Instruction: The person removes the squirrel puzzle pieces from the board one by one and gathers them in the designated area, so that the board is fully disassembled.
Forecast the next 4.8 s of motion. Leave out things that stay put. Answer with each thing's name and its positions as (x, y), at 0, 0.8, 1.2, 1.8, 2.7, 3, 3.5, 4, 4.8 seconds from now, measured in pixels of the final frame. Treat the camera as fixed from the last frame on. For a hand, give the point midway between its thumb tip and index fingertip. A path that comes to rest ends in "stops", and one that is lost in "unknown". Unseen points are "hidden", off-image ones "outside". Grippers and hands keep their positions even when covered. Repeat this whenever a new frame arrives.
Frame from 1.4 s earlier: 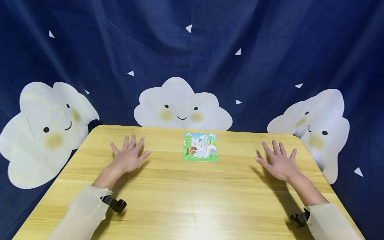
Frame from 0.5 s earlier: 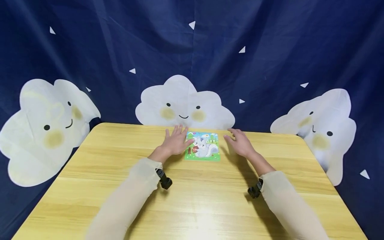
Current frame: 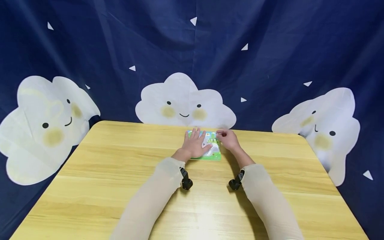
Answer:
puzzle piece with small green trees: (213, 137) (213, 137) (213, 137) (214, 135) (260, 140) (265, 141) stops
right hand: (216, 133) (214, 134) (214, 133) (217, 129) (262, 136) (268, 137) (268, 137) (251, 130) (210, 136)

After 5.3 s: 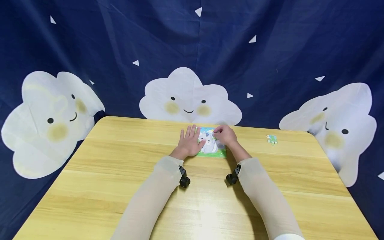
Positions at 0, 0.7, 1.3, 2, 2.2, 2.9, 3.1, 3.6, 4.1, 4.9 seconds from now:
puzzle piece with blue sky: (209, 133) (209, 132) (211, 128) (253, 130) (259, 134) (257, 137) stops
left hand: (201, 133) (201, 133) (201, 133) (201, 133) (201, 133) (201, 133) (202, 133) (197, 130) (191, 132) (191, 132)
right hand: (213, 134) (213, 133) (218, 129) (259, 130) (266, 133) (262, 134) (250, 131) (216, 133) (201, 134) (200, 135)

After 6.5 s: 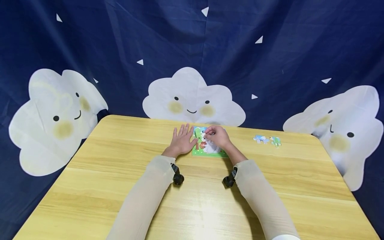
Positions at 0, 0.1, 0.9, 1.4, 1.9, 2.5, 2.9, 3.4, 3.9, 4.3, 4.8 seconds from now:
puzzle piece with large green treetop: (200, 133) (200, 133) (203, 131) (221, 130) (242, 133) (243, 137) stops
right hand: (204, 135) (204, 135) (207, 132) (225, 131) (245, 134) (247, 139) (245, 139) (230, 137) (222, 139) stops

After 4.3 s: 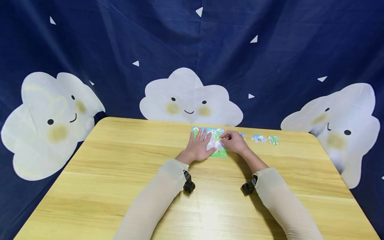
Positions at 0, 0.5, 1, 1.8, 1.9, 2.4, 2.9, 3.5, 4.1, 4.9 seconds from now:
puzzle piece with squirrel tail: (219, 143) (219, 143) (219, 143) (217, 141) (217, 141) (218, 140) (218, 141) (219, 139) (239, 140) (276, 152)
right hand: (220, 140) (220, 140) (220, 139) (221, 137) (221, 137) (221, 136) (221, 137) (223, 134) (243, 136) (279, 148)

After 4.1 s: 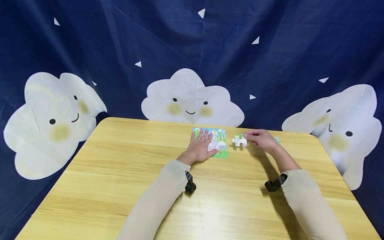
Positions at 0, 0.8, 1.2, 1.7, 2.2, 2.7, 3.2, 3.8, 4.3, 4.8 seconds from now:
puzzle piece with squirrel tail: (240, 141) (277, 153) stops
puzzle piece with white squirrel body: hidden hidden hidden hidden (210, 143) (210, 143) (210, 143) (209, 141) (210, 140) (224, 141)
left hand: (215, 141) (215, 141) (215, 141) (215, 141) (213, 139) (204, 137) (204, 139) unknown
right hand: (244, 136) (281, 149) (281, 151) (274, 145) (241, 140) (217, 139) (212, 139) (212, 139) (213, 137) (227, 136)

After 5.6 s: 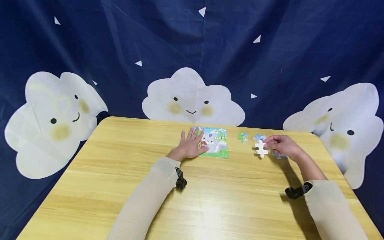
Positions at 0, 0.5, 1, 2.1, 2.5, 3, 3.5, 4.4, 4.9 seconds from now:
puzzle piece with red acorn: hidden hidden hidden (201, 143) (201, 143) (201, 141) (201, 137) (225, 138) (245, 143)
left hand: (206, 138) (205, 138) (205, 138) (197, 136) unknown
right hand: (264, 145) (266, 149) (258, 143) (207, 139) (206, 141) (205, 140) (206, 138) (232, 139) (250, 144)

